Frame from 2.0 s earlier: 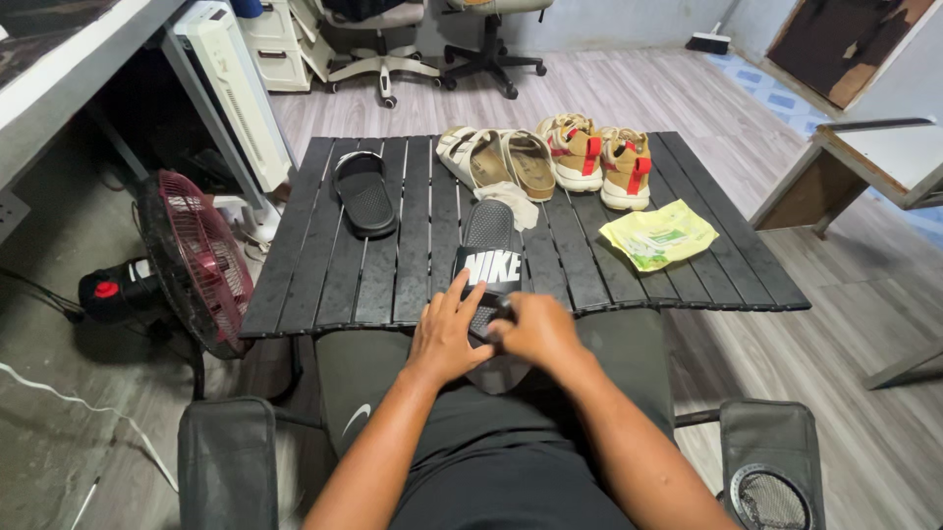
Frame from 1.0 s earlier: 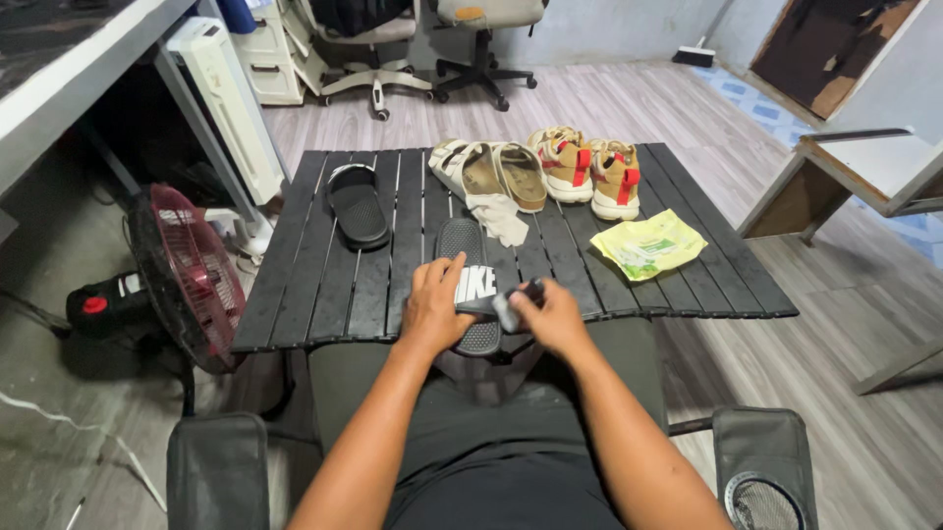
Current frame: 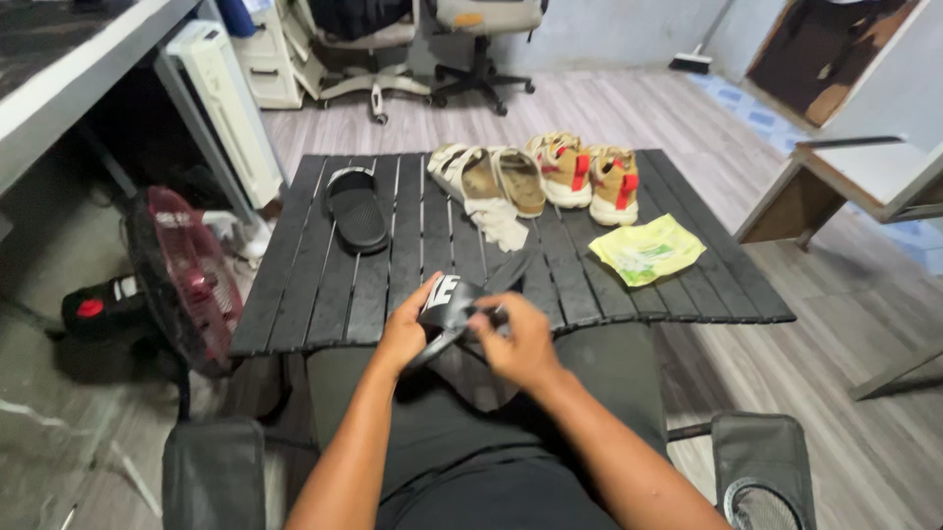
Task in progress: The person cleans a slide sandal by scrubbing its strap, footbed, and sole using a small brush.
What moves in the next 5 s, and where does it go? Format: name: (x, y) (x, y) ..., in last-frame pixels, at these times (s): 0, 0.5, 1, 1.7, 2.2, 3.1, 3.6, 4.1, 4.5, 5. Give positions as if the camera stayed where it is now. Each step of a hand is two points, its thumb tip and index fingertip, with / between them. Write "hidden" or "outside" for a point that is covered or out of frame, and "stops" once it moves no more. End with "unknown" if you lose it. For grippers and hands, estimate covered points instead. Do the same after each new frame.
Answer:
small black-handled brush: (485, 315) (508, 285) (512, 283) (508, 282) (492, 286) (528, 254) (498, 284) (511, 263) (499, 272) (461, 300)
left hand: (437, 319)/(439, 275) (454, 354)/(443, 283) (452, 350)/(442, 291) (451, 349)/(447, 298) (449, 345)/(463, 299) (461, 331)/(463, 304) (461, 327)/(462, 303) (456, 326)/(453, 296) (459, 327)/(443, 290) (455, 331)/(427, 274)
right hand: (474, 321)/(482, 305) (500, 287)/(512, 278) (500, 276)/(513, 275) (492, 282)/(509, 279) (491, 297)/(491, 291) (521, 261)/(532, 247) (502, 294)/(506, 279) (503, 266)/(517, 262) (494, 276)/(495, 271) (460, 311)/(473, 306)

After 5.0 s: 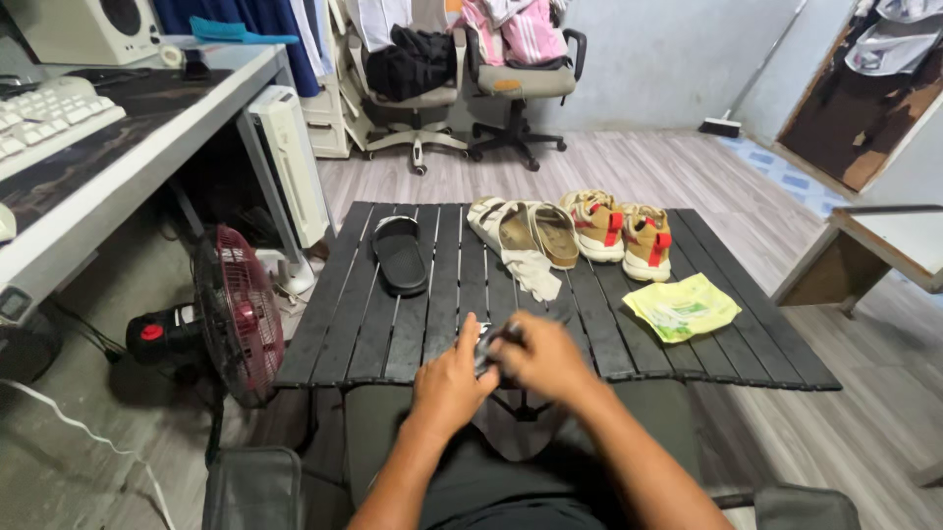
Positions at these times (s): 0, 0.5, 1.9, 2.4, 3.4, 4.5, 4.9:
black Nike slide sandal: (505, 342) (503, 348) (518, 355) (517, 352) (532, 340) (529, 353) (525, 355)
small black-handled brush: (501, 339) (510, 338) (563, 328) (568, 318) (524, 360) (504, 315) (483, 315)
left hand: (494, 369)/(469, 312) (501, 375)/(468, 314) (504, 385)/(495, 337) (504, 386)/(497, 336) (507, 370)/(518, 343) (510, 324)/(497, 307) (492, 324)/(477, 306)
right hand: (499, 349)/(512, 345) (514, 342)/(519, 333) (561, 332)/(568, 325) (559, 318)/(571, 318) (512, 378)/(524, 346) (535, 398)/(542, 341) (537, 397)/(542, 344)

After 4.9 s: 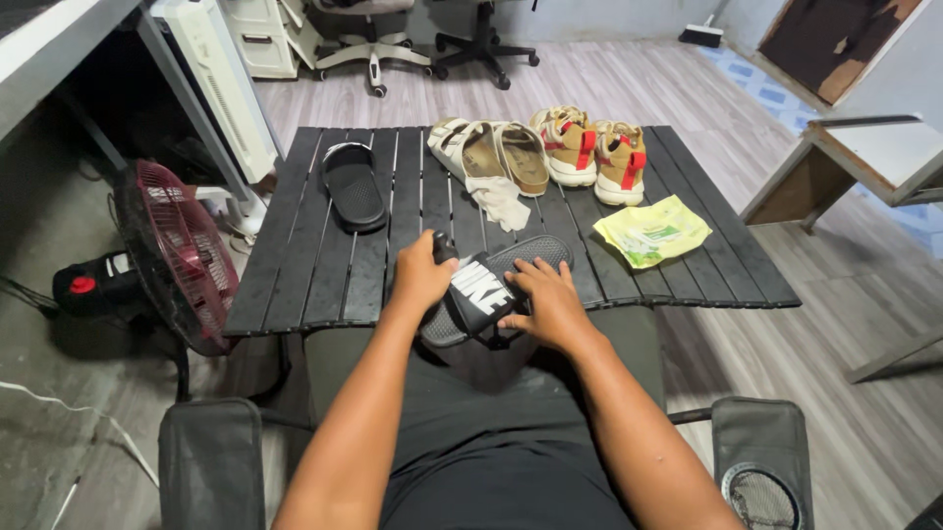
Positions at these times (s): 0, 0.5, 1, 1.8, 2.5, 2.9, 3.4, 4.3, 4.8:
small black-handled brush: (445, 250) (455, 239) (477, 236) (467, 303) (458, 246) (463, 257) (463, 265) (455, 263) (448, 252)
left hand: (455, 259)/(439, 241) (470, 253)/(449, 240) (486, 253)/(470, 216) (476, 309)/(462, 281) (468, 256)/(450, 230) (465, 262)/(449, 235) (464, 273)/(456, 252) (455, 277)/(446, 248) (453, 265)/(445, 234)

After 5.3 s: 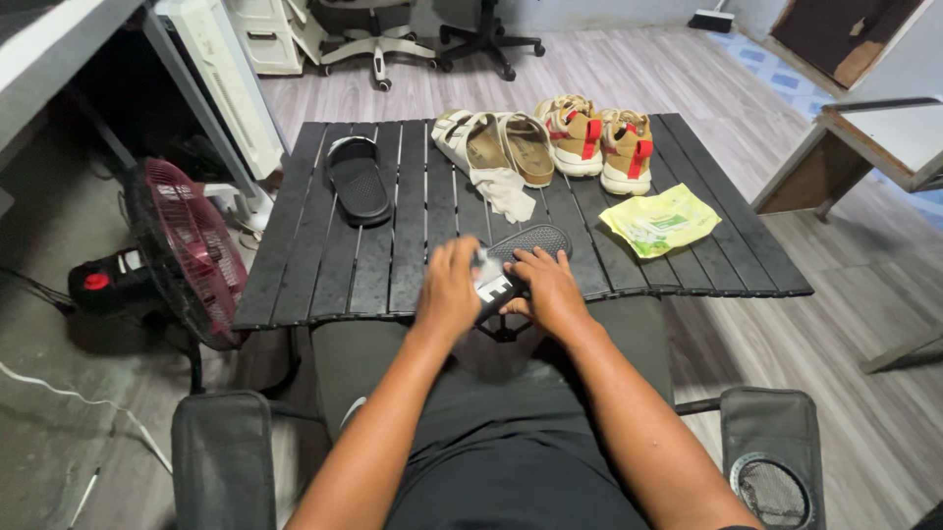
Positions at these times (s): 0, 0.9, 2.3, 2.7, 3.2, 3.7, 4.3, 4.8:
black Nike slide sandal: (501, 277) (500, 278) (492, 284) (489, 281) (490, 278) (483, 272) (480, 267) (493, 282)
small black-handled brush: (482, 262) (510, 265) (531, 270) (512, 288) (525, 262) (508, 282) (511, 296) (523, 270)
left hand: (474, 273)/(476, 248) (501, 277)/(514, 235) (500, 312)/(482, 242) (491, 309)/(476, 238) (492, 302)/(468, 238) (478, 296)/(459, 238) (480, 293)/(450, 238) (461, 301)/(484, 253)
right hand: (503, 314)/(507, 265) (498, 285)/(508, 257) (517, 281)/(524, 266) (505, 287)/(512, 272) (510, 273)/(519, 260) (500, 283)/(509, 271) (503, 298)/(508, 284) (515, 281)/(517, 266)

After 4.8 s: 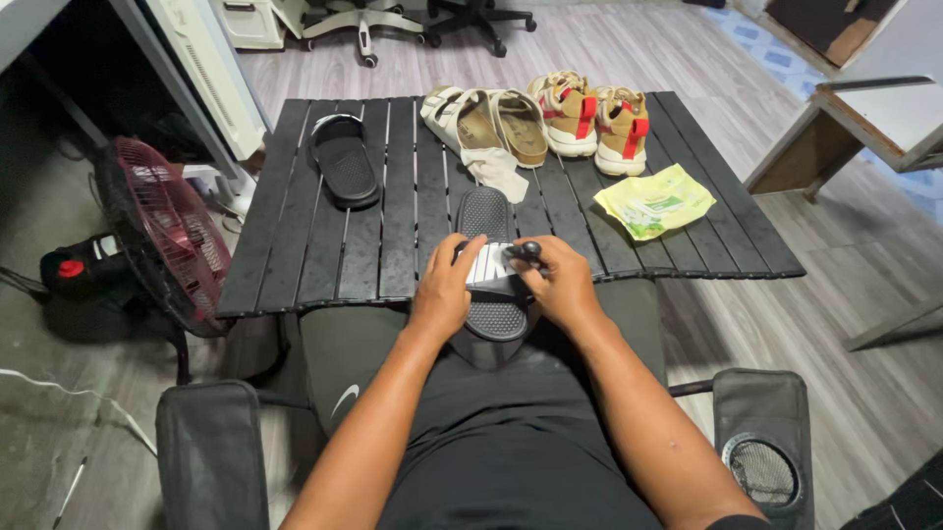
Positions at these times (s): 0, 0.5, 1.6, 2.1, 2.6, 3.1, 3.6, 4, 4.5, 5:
black Nike slide sandal: (491, 265) (488, 262) (473, 264) (463, 257) stops
small black-handled brush: (522, 253) (502, 282) (522, 243) (485, 285) (516, 246) (498, 289) (528, 249) (516, 270) (525, 254) (503, 296)
left hand: (458, 284)/(482, 235) (457, 283)/(463, 232) (497, 302)/(467, 254) (500, 302)/(468, 252) (499, 315)/(470, 254) (498, 310)/(468, 251) (497, 321)/(470, 254) stops
right hand: (513, 265)/(515, 249) (506, 287)/(505, 266) (510, 260)/(516, 255) (488, 291)/(495, 280) (499, 265)/(513, 261) (496, 287)/(510, 283) (517, 262)/(521, 249) (510, 273)/(516, 261) (508, 270)/(516, 261) (501, 293)/(509, 279)

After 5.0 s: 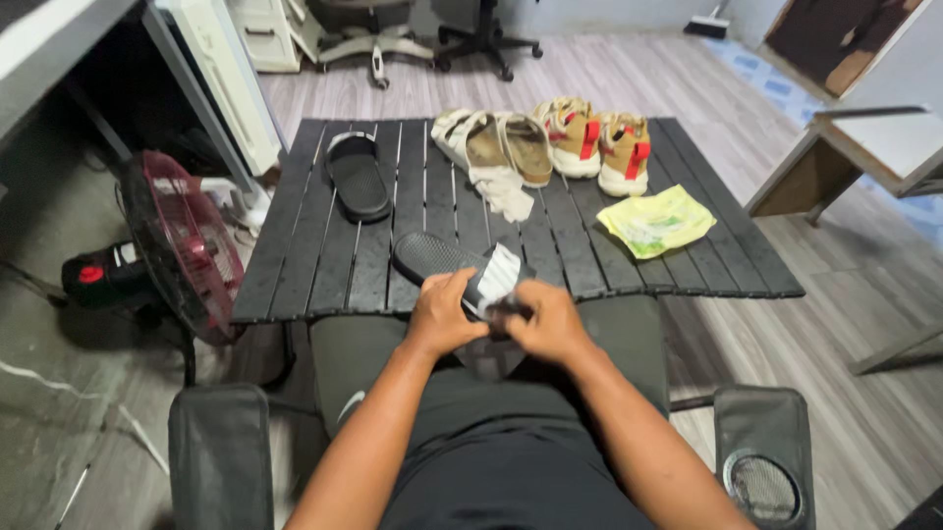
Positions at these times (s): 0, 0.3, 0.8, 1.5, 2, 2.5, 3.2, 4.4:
small black-handled brush: (505, 309) (481, 300) (507, 259) (491, 282) (521, 266) (503, 301) (499, 305) (518, 242)
left hand: (498, 331)/(475, 267) (491, 324)/(474, 269) (496, 330)/(472, 271) (493, 326)/(472, 267) (496, 330)/(473, 269) (495, 326)/(472, 267) (496, 324)/(472, 266) (473, 249)/(479, 243)
right hand: (503, 306)/(511, 292) (486, 291)/(500, 290) (504, 267)/(511, 268) (495, 285)/(493, 270) (509, 281)/(517, 274) (498, 300)/(508, 290) (505, 301)/(502, 291) (507, 254)/(517, 247)

